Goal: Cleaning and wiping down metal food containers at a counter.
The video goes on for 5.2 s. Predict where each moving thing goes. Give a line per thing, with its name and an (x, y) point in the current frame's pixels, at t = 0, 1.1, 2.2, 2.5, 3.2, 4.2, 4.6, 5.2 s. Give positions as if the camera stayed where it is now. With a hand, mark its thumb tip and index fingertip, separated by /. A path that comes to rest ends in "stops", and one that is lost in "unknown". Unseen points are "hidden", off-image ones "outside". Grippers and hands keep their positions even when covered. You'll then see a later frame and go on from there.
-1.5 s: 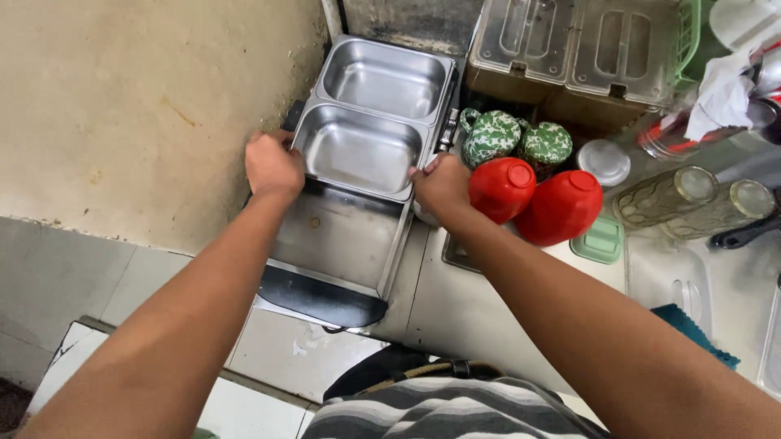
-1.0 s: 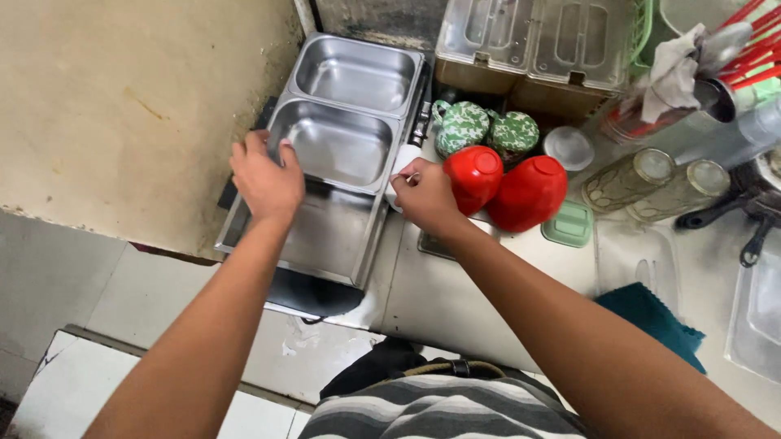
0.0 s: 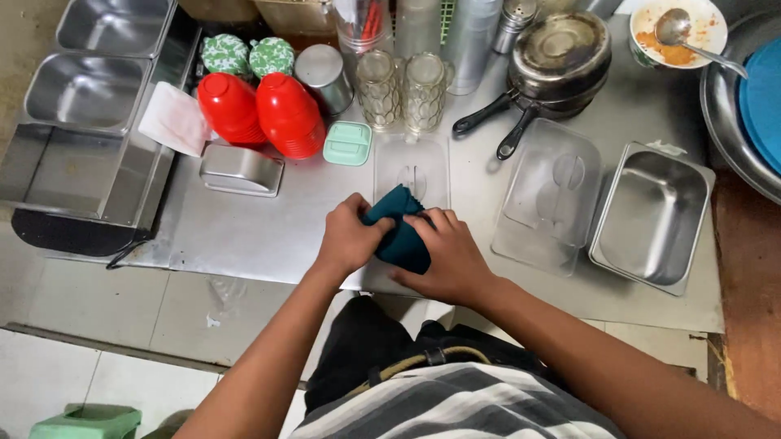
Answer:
teal cloth: (399, 228) (651, 229) (339, 263) (341, 220) (330, 192) (330, 226) (360, 286) (343, 267)
deep stainless steel food pan: (652, 217) (628, 166) (313, 224) (336, 214) (353, 212) (373, 218) (365, 213) (351, 199)
left hand: (387, 221)/(366, 217) (630, 200)/(591, 186) (246, 241)/(288, 243) (248, 232)/(290, 229) (266, 219)/(288, 222) (285, 235)/(304, 241) (276, 230)/(300, 241) (269, 211)/(257, 204)
right hand: (393, 276)/(406, 220) (672, 218)/(693, 217) (314, 313)/(312, 299) (309, 252)/(284, 218) (293, 236)/(280, 204) (307, 232)/(303, 216) (330, 299)/(331, 284) (295, 244)/(294, 243)

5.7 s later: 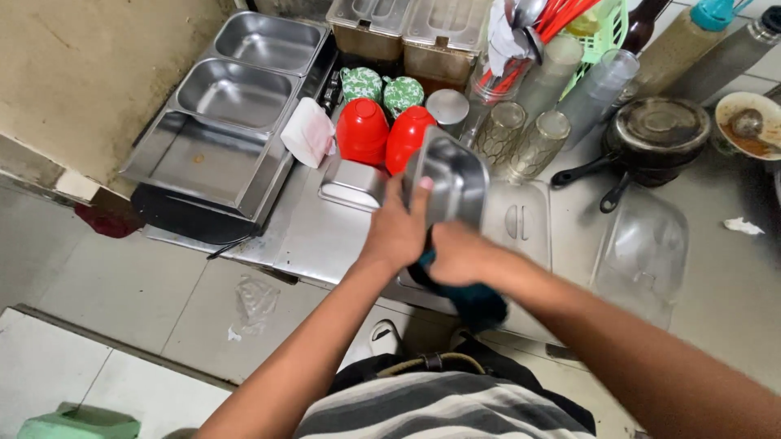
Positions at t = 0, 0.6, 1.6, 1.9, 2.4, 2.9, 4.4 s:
teal cloth: (466, 296) (447, 211) (393, 250) (433, 249) (454, 254) (615, 199) (330, 173)
deep stainless steel food pan: (444, 207) (458, 229) (413, 224) (448, 238) (448, 205) (497, 200) (324, 229)
left hand: (433, 188)/(405, 177) (433, 194)/(412, 185) (367, 193)/(390, 205) (410, 203)/(400, 201) (413, 171)/(438, 194) (393, 197)/(425, 192) (244, 180)/(292, 204)
right hand: (452, 257)/(452, 249) (447, 192)/(457, 163) (424, 264)/(390, 243) (435, 221)/(424, 180) (460, 277)/(456, 256) (586, 132)/(537, 145) (327, 176)/(332, 168)

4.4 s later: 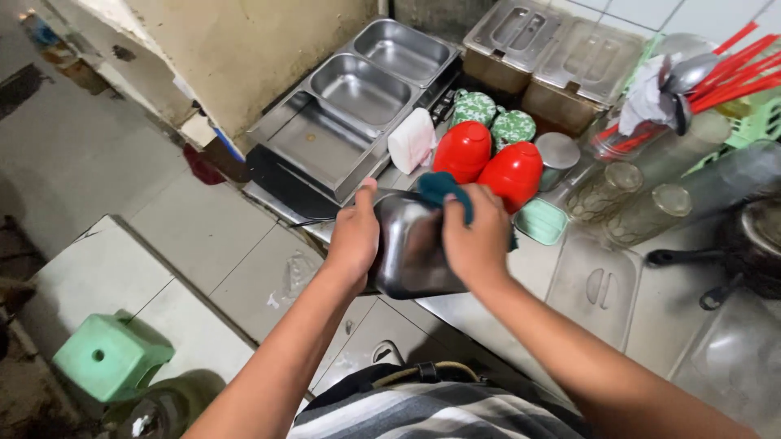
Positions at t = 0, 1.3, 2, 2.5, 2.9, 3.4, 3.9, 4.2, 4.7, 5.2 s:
teal cloth: (449, 195) (406, 186) (456, 194) (431, 199) (424, 198) (426, 207) (457, 213) (428, 213) (485, 210) (474, 240)
deep stainless steel food pan: (421, 244) (420, 238) (417, 235) (426, 243) (429, 247) (429, 251) (428, 256) (429, 255) (426, 243) (421, 205)
left hand: (368, 178)/(397, 211) (353, 187)/(388, 216) (354, 173)/(393, 209) (378, 189)/(406, 226) (377, 187)/(405, 225) (381, 187)/(407, 230) (382, 194)/(398, 242) (385, 202)/(399, 234) (364, 183)/(389, 226) (330, 192)/(369, 206)
right hand: (446, 197)/(451, 191) (395, 189)/(405, 173) (441, 184)/(440, 180) (427, 199)/(429, 198) (425, 203)/(427, 193) (424, 216)/(426, 196) (450, 209)/(455, 213) (426, 222)/(432, 211) (478, 191)/(476, 192) (502, 203)/(505, 199)

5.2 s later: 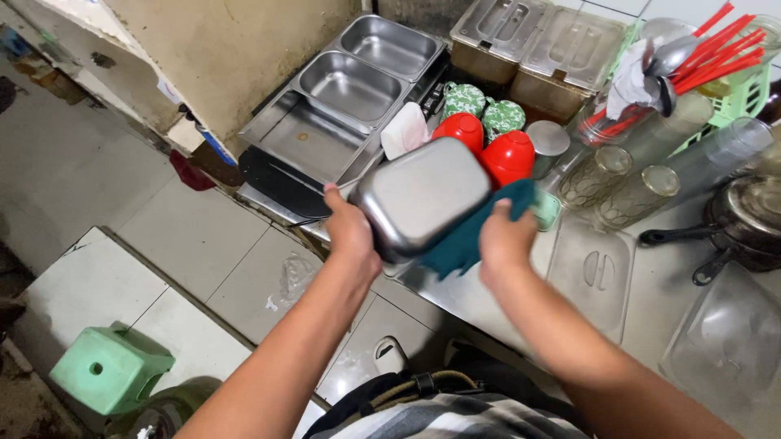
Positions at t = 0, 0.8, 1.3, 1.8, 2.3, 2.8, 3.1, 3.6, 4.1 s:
teal cloth: (476, 232) (460, 285) (515, 195) (547, 198) (499, 217) (530, 193) (552, 219) (520, 252) (547, 173)
deep stainless steel food pan: (421, 199) (414, 200) (482, 251) (504, 254) (518, 256) (501, 257) (482, 246) (480, 213) (455, 209)
left hand: (330, 189)/(368, 202) (336, 192)/(371, 203) (417, 193)/(459, 218) (448, 193)/(470, 229) (450, 205)/(470, 236) (442, 200)/(471, 234) (398, 216)/(436, 228) (397, 210)/(431, 217) (374, 193)/(408, 200)
right hand: (503, 194)/(504, 190) (469, 241)/(462, 231) (506, 206)/(506, 183) (552, 211)/(547, 196) (517, 235)/(520, 208) (535, 205)/(529, 197) (561, 189)/(543, 194) (532, 221)/(516, 220) (548, 199)/(534, 181)

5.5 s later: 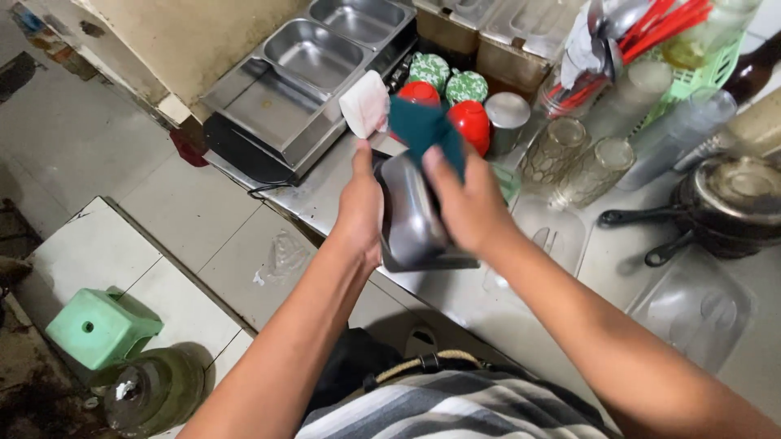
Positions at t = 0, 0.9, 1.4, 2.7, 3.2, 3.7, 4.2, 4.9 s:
teal cloth: (427, 132) (483, 254) (535, 195) (392, 233) (410, 181) (442, 160) (420, 253) (388, 223)
deep stainless steel food pan: (421, 210) (419, 206) (453, 178) (405, 207) (431, 239) (429, 217) (405, 199) (404, 180)
left hand: (356, 140)/(407, 153) (327, 149)/(371, 172) (352, 169)/(363, 194) (349, 176)/(402, 187) (379, 194)/(431, 206) (368, 182)/(417, 187) (359, 169)/(401, 173) (351, 140)/(405, 155)
right hand: (422, 172)/(418, 135) (496, 184)/(464, 189) (524, 149)/(506, 169) (388, 248)/(382, 246) (422, 204)/(419, 172) (444, 213)/(411, 173) (400, 239)/(395, 255) (370, 251)/(370, 248)

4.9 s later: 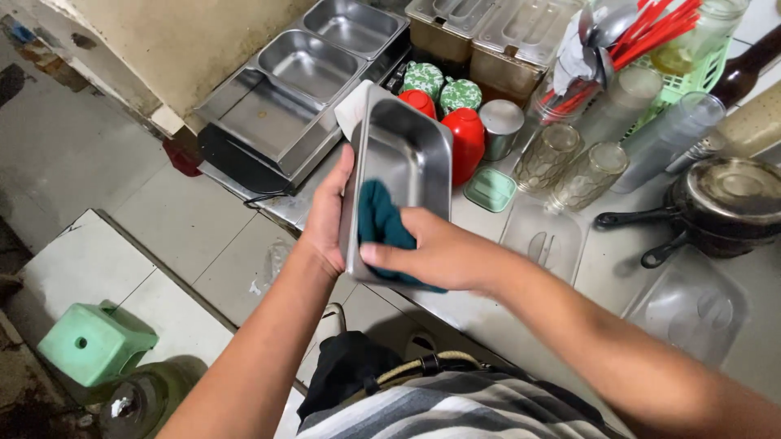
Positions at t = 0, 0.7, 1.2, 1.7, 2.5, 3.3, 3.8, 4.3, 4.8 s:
teal cloth: (384, 229) (428, 270) (443, 193) (429, 243) (425, 249) (445, 247) (431, 255) (430, 225) (437, 229)
deep stainless steel food pan: (400, 185) (399, 207) (418, 228) (408, 228) (398, 228) (411, 224) (393, 225) (397, 232) (403, 232)
left hand: (346, 147)/(400, 160) (371, 174)/(404, 186) (407, 184)/(432, 206) (374, 186)/(408, 201) (386, 189)/(411, 203) (386, 188)/(422, 203) (381, 185)/(416, 204) (395, 194)/(420, 213) (401, 197)/(421, 212)
right hand: (367, 258)/(367, 255) (390, 275)/(391, 266) (419, 176)/(405, 180) (432, 266)/(415, 251) (400, 235)/(387, 230) (417, 216)/(406, 225) (412, 234)/(397, 242) (443, 157)/(400, 177) (448, 165)/(410, 174)

